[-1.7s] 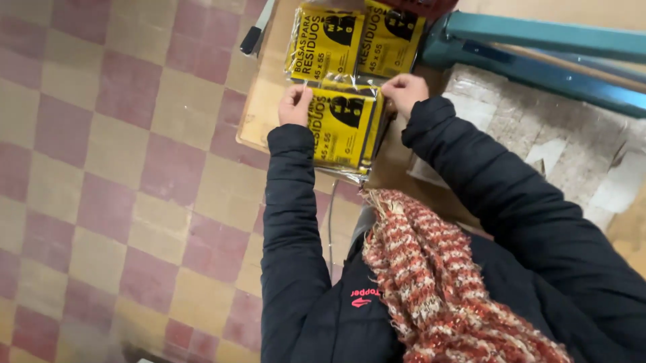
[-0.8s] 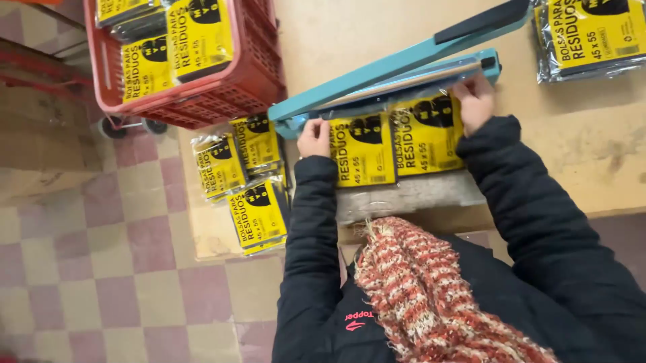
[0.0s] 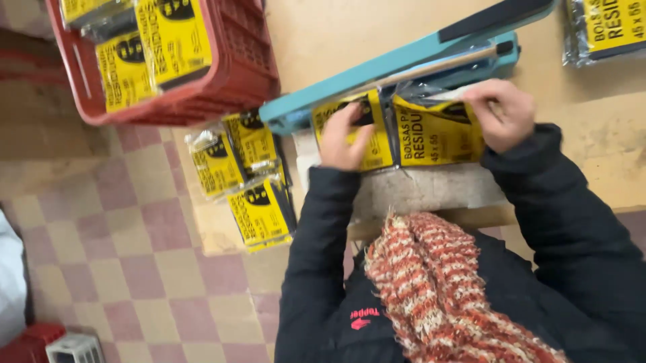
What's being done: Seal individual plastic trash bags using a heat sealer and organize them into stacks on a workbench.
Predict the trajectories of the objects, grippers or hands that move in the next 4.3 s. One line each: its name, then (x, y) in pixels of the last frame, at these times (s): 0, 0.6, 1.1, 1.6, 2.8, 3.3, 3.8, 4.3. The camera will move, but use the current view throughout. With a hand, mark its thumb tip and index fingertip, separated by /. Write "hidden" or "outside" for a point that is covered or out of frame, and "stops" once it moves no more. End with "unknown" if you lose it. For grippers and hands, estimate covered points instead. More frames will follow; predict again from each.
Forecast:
teal heat sealer with lever arm: (399, 69) (399, 69) (399, 69) (399, 69) (398, 62) (409, 80) hidden hidden
yellow trash bag packet: (438, 126) (434, 129) (425, 112) (427, 111) (429, 106) (432, 125) stops
left hand: (367, 120)/(353, 102) (386, 100)/(390, 106) (361, 117)/(328, 95) (393, 171)/(368, 127) (445, 172)/(441, 119) (316, 198)/(314, 206) (207, 183)/(208, 196) (212, 170)/(194, 173)
right hand: (478, 91)/(476, 91) (475, 80)/(479, 78) (459, 57)/(461, 57) (409, 133)/(413, 94) (414, 26)/(434, 12) (439, 51)/(456, 49) unknown

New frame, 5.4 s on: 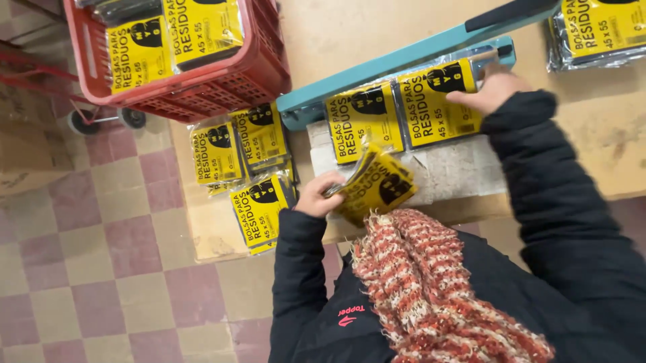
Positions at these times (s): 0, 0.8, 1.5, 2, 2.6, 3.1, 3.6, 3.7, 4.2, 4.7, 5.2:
yellow trash bag packet: (363, 123) (362, 111) (515, 132) hidden hidden hidden hidden hidden hidden hidden hidden
yellow trash bag packet: (439, 103) (399, 103) (562, 130) (526, 119) stops
yellow trash bag packet: (376, 188) (370, 177) (338, 193) (355, 177) (366, 163) (390, 153) (464, 118) (469, 131) (427, 133) (425, 121) (424, 120)
yellow trash bag packet: (363, 166) (379, 156) (349, 164) (352, 159) (369, 176) (389, 187) (394, 198) (392, 197) (346, 136) stops
left hand: (338, 196)/(341, 182) (334, 174)/(337, 169) (301, 186)/(302, 176) (328, 171)/(315, 162) (333, 157)/(326, 145) (361, 167)/(353, 160) (366, 187)/(367, 180) (356, 186)/(358, 180) (307, 119)/(302, 118) (309, 116)/(299, 130) (307, 115)/(301, 129)
right hand: (453, 91)/(470, 78) (409, 95)/(414, 85) (566, 125)/(569, 117) (450, 139)/(458, 121) (395, 139)/(393, 136) (414, 127)/(418, 130) (517, 100)/(520, 106) (527, 109)/(528, 114) (454, 85)/(456, 85) (459, 70)/(463, 71) (461, 71)/(465, 73)

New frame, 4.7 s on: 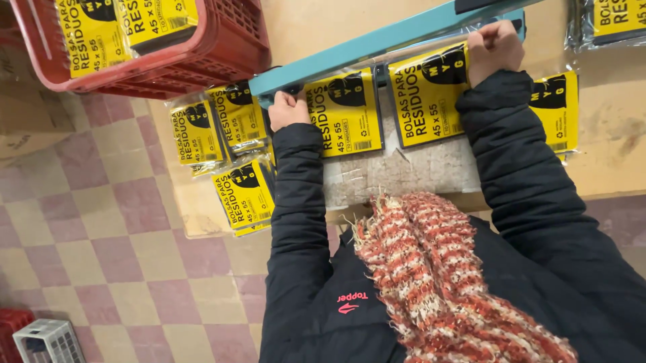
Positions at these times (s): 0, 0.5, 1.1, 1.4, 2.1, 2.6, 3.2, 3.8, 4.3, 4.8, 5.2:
teal heat sealer with lever arm: (392, 42) (392, 42) (392, 42) (392, 42) (392, 42) (392, 42) (399, 41) (401, 55) (398, 55) (371, 74) (405, 51)
yellow trash bag packet: (432, 96) (430, 94) (432, 96) (430, 92) (428, 93) (424, 92) (435, 89) (448, 103) stops
yellow trash bag packet: (341, 113) (343, 114) (345, 112) (343, 109) (344, 111) (340, 111) (350, 127) stops
left hand: (302, 90)/(292, 105) (299, 89)/(294, 104) (303, 85)/(296, 100) (302, 90)/(294, 107) (300, 94)/(292, 110) (299, 93)/(292, 109) (433, 144)/(442, 110) (411, 148)/(392, 158) (393, 155)/(382, 164) (311, 187)/(309, 199) (254, 167)/(251, 177)
right hand: (475, 33)/(480, 34) (478, 34)/(483, 36) (480, 37)/(486, 39) (479, 34)/(485, 36) (475, 29)/(485, 32) (477, 33)/(490, 34) (416, 10)/outside (408, 40)/outside (412, 43)/(431, 2) (413, 57)/(435, 31) (456, 25)/outside

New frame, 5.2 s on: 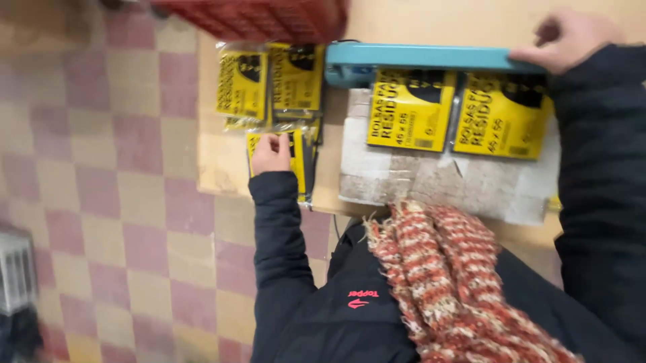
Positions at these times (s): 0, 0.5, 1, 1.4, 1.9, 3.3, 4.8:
teal heat sealer with lever arm: (474, 58) (499, 56) (430, 57) stops
yellow trash bag packet: (503, 116) (503, 116) (499, 82) (449, 118) (554, 153) stops
yellow trash bag packet: (411, 109) (424, 104) (419, 100) (404, 118) (499, 147) hidden hidden
yellow trash bag packet: (242, 84) (242, 84) (242, 84) (242, 84) (242, 84) (175, 107) (469, 146)
yellow trash bag packet: hidden hidden hidden hidden hidden (237, 106) (346, 148)
left hand: (288, 132)/(282, 141) (408, 93)/(380, 83) (395, 92)/(381, 82) (401, 112)/(399, 89) (345, 136)/(346, 130) (233, 103)/(226, 91) (316, 143)/(316, 142)
right hand: (515, 55)/(548, 40) (596, 4)/(587, 13) (515, 78)/(537, 67) (474, 112)/(486, 86) (576, 150)/(589, 130) (237, 108)/(230, 90) (491, 139)/(490, 143)

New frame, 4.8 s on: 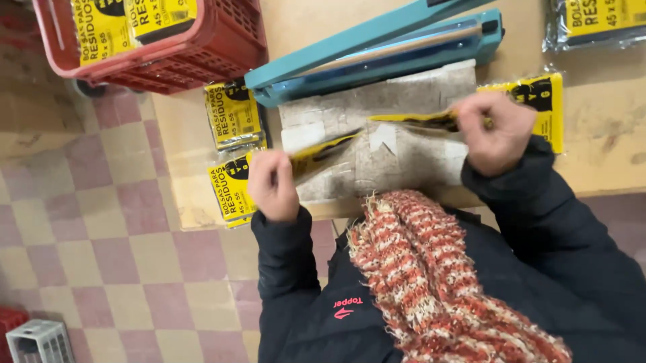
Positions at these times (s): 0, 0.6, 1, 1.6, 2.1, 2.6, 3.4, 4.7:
yellow trash bag packet: (424, 121) (426, 100) (418, 95) (415, 95) (412, 96) (420, 86) (430, 91) (430, 91)
yellow trash bag packet: (321, 153) (333, 127) (333, 114) (332, 114) (333, 114) (340, 106) stops
yellow trash bag packet: (233, 111) (233, 111) (233, 111) (233, 111) (233, 111) (233, 111) (224, 118) (225, 161)
left hand: (288, 156)/(288, 155) (296, 103)/(287, 108) (293, 98)/(286, 108) (293, 94)/(286, 102) (294, 95)/(286, 102) (412, 140)/(420, 109) (226, 128)/(199, 138) (214, 165)/(212, 146)
right hand: (457, 108)/(457, 113) (469, 50)/(472, 48) (464, 45)/(476, 41) (458, 47)/(467, 45) (460, 47)/(473, 48) (396, 1)/outside (412, 42)/(435, 12) (411, 29)/(436, 6)

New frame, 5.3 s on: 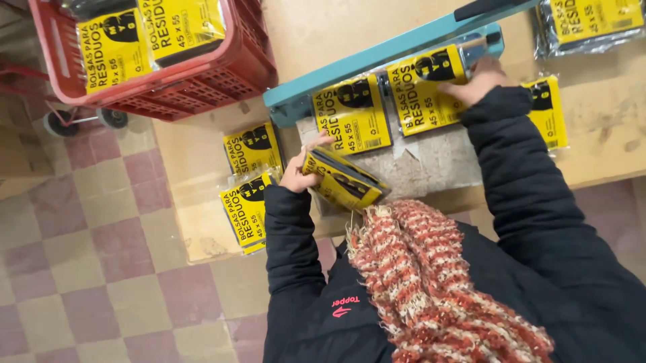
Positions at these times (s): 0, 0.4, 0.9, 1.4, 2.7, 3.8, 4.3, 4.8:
yellow trash bag packet: (429, 91) (454, 88) (387, 103) (411, 102) (518, 116) stops
yellow trash bag packet: (351, 116) (351, 116) (351, 116) (420, 128) hidden hidden hidden hidden
yellow trash bag packet: (341, 182) (329, 180) (328, 178) (317, 175) (421, 163) (409, 94) stops
yellow trash bag packet: (349, 169) (335, 168) (332, 164) (323, 163) (363, 181) (333, 123) stops
left hand: (317, 181)/(330, 148) (310, 181)/(325, 156) (309, 176)/(325, 148) (299, 175)/(311, 157) (327, 178)/(328, 174) (293, 104)/(287, 112) (298, 115)/(297, 104) (294, 113)/(286, 101)
right hand: (443, 84)/(465, 73) (467, 84)/(467, 70) (409, 98)/(409, 87) (442, 101)/(450, 96) (457, 157)/(456, 156) (444, 48)/(448, 46) (403, 91)/(409, 77) (380, 114)/(374, 76)

